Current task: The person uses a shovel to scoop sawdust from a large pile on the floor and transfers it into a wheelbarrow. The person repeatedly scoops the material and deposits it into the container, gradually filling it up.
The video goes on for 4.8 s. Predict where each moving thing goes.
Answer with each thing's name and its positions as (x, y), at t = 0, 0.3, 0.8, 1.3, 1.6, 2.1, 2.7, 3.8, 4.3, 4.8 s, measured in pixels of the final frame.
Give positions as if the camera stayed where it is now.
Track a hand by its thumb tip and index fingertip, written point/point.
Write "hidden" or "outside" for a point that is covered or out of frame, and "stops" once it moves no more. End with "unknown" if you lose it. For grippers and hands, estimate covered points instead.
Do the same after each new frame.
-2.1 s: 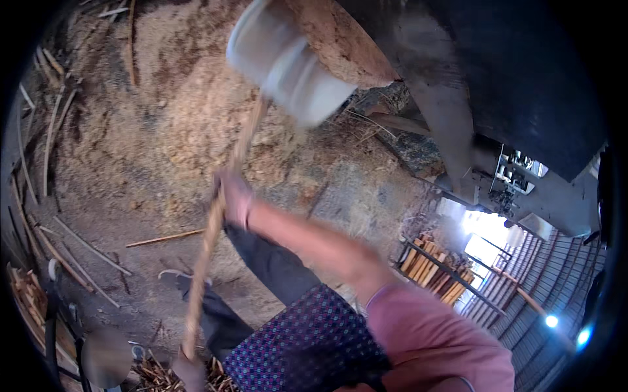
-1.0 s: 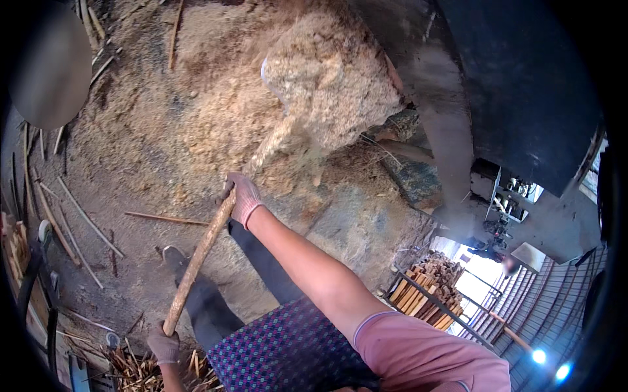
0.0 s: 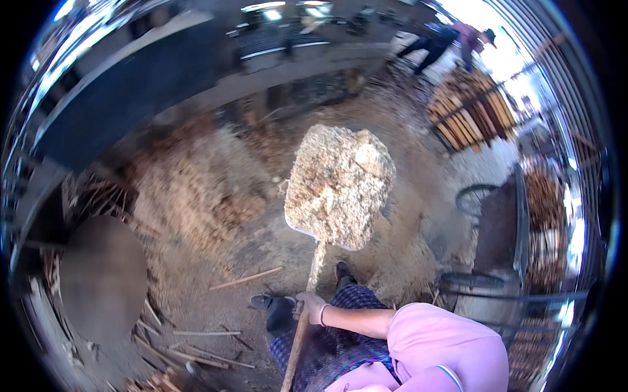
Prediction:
white scoop shovel with wooden handle: (319, 255) (407, 198) (533, 165) (524, 209) (518, 211) (425, 183) (278, 282) (224, 203) (237, 214) (326, 224)
left hand: outside (299, 358)/(289, 353) (463, 214)/(471, 191) (449, 231)/(458, 214) (426, 242)/(427, 236) (336, 345)/(325, 337) outside (293, 316)/(286, 315) (307, 355)/(298, 354) outside
right hand: (296, 296)/(299, 299) (375, 230)/(376, 235) (513, 160)/(510, 163) (507, 213)/(500, 214) (501, 213)/(493, 211) (398, 212)/(396, 220) (303, 329)/(304, 332) (234, 229)/(237, 231) (245, 254)/(249, 257) (312, 276)/(315, 278)

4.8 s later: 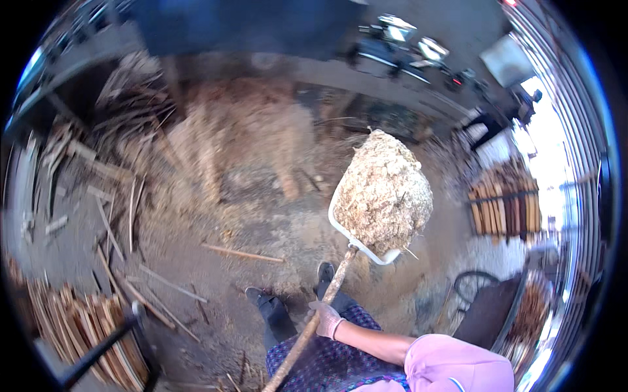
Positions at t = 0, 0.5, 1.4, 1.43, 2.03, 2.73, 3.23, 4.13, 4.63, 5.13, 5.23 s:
white scoop shovel with wooden handle: (346, 261) (472, 262) (516, 316) (516, 316) (504, 304) (246, 268) (216, 219) (231, 155) (216, 108) (230, 143) (233, 159)
left hand: outside (313, 367)/(305, 356) (452, 325)/(466, 313) (449, 323)/(463, 312) (354, 342)/(347, 337) outside (265, 377)/(259, 379) (255, 328)/(245, 324) (223, 239)/(216, 233) (254, 318)/(244, 312) (263, 335)/(253, 330)
right hand: (308, 303)/(310, 306) (437, 279)/(435, 283) (493, 315)/(489, 314) (491, 315)/(487, 314) (469, 307)/(461, 306) (248, 341)/(251, 344) (220, 262)/(223, 269) (223, 201)/(226, 202) (209, 114)/(211, 118) (224, 193)/(227, 193) (230, 212)/(233, 213)

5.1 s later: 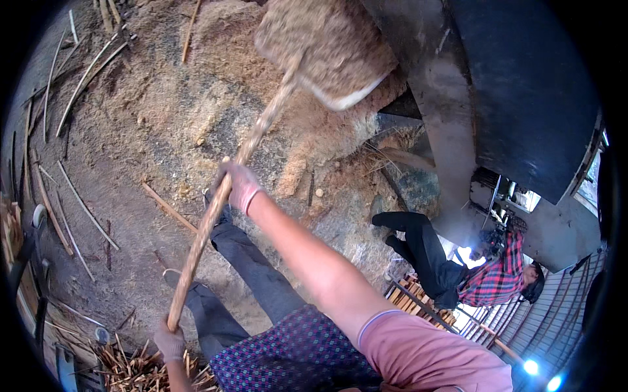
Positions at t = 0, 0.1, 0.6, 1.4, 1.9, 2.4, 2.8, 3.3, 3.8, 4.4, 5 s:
white scoop shovel with wooden handle: (281, 96) (266, 118) (241, 218) (336, 341) (403, 383) outside outside (373, 358) (260, 300) (302, 230) (300, 221)
left hand: (176, 327)/(166, 314) (180, 346)/(170, 336) outside outside outside/(338, 387) outside/(360, 390) (327, 381)/(328, 377) outside/(249, 385) outside (261, 384)/(251, 379) (231, 348)/(226, 341)
right hand: (220, 167)/(224, 170) (211, 196)/(213, 198) (194, 308)/(192, 306) (290, 358)/(288, 361) (395, 381)/(392, 383) outside (355, 391)/(353, 390) (336, 371)/(334, 371) (220, 366)/(217, 364) (274, 293)/(273, 295) (266, 264)/(267, 266)

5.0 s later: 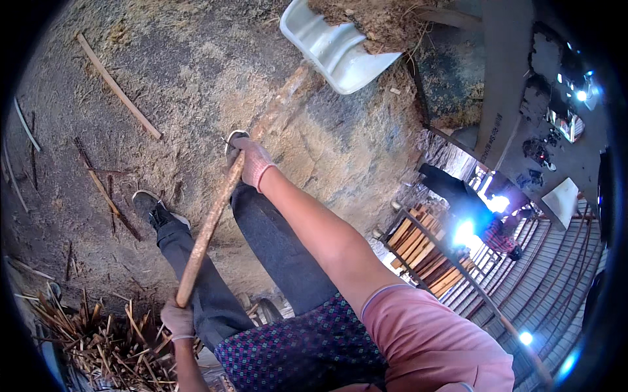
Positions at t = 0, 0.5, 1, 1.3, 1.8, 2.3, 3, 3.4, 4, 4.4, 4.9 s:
white scoop shovel with wooden handle: (292, 86) (295, 90) (332, 236) (381, 299) (420, 374) (385, 391) (390, 366) (393, 367) (388, 335) (377, 327) (374, 325)
black two-wheeled wheelbarrow: (354, 339) (354, 339) (354, 339) (354, 339) (354, 339) (354, 339) (354, 339) (353, 348) (344, 341) (333, 338) (328, 335)
left hand: (185, 303)/(177, 292) (173, 350)/(158, 339) outside outside outside outside (412, 375)/(429, 352) (418, 377)/(421, 371) (428, 325)/(435, 329) (399, 329)/(405, 328) (396, 326)/(397, 324)
right hand: (234, 142)/(236, 147) (210, 186)/(210, 193) (244, 318)/(246, 325) (317, 345)/(313, 348) (414, 382)/(411, 382) outside (368, 366)/(360, 361) (352, 378)/(346, 385) (339, 374)/(332, 381) (334, 375)/(323, 385) (329, 371)/(320, 381)

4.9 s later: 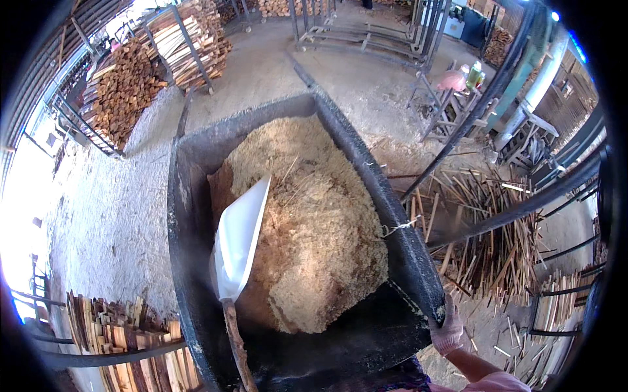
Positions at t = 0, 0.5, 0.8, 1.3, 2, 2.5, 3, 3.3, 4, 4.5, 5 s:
white scoop shovel with wooden handle: (230, 312) (227, 305) (227, 296) (224, 279) (224, 256) (223, 243) (228, 246) (235, 247) (226, 275) (225, 269) (226, 278)
black two-wheeled wheelbarrow: (299, 240) (288, 223) (286, 221) (293, 216) (301, 212) (312, 220) (314, 215) (311, 206) (284, 233) (288, 226) (291, 227)
left hand: outside/(241, 385) (260, 387)/(238, 376) (252, 378)/(234, 370) (238, 358)/(223, 351) (223, 329)/(211, 319) (212, 310)/(204, 305) (225, 301)/(216, 292) (237, 296)/(227, 286) (236, 294)/(224, 281) (230, 274)/(222, 261) (227, 276)/(221, 269)
right hand: (432, 320)/(450, 294) (427, 320)/(443, 305) (422, 321)/(441, 301) (400, 331)/(421, 317) (375, 334)/(396, 327) (369, 333)/(389, 325) (370, 318)/(388, 309) (369, 304)/(389, 296) (369, 301)/(389, 292) (372, 288)/(388, 282) (373, 291)/(389, 285)

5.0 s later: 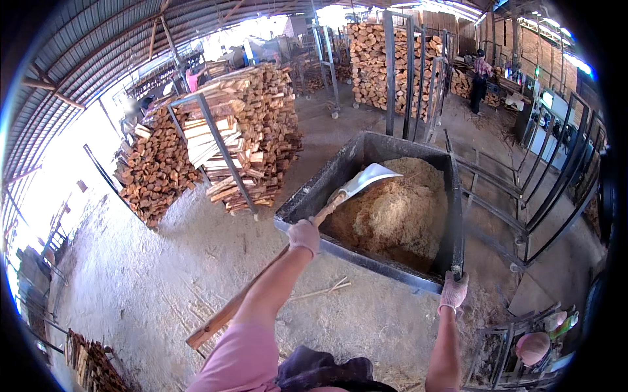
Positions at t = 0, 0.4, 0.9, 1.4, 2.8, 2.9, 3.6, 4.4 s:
white scoop shovel with wooden handle: (324, 213) (301, 248) (301, 248) hidden hidden hidden hidden hidden
black two-wheeled wheelbarrow: (383, 208) (379, 214) (363, 233) hidden hidden hidden hidden hidden
left hand: (312, 233)/(308, 227) (312, 344)/(309, 328) outside outside unknown
right hand: (450, 275)/(463, 273) (455, 268)/(462, 268) (365, 355)/(374, 351) (237, 366)/(242, 366) outside outside unknown

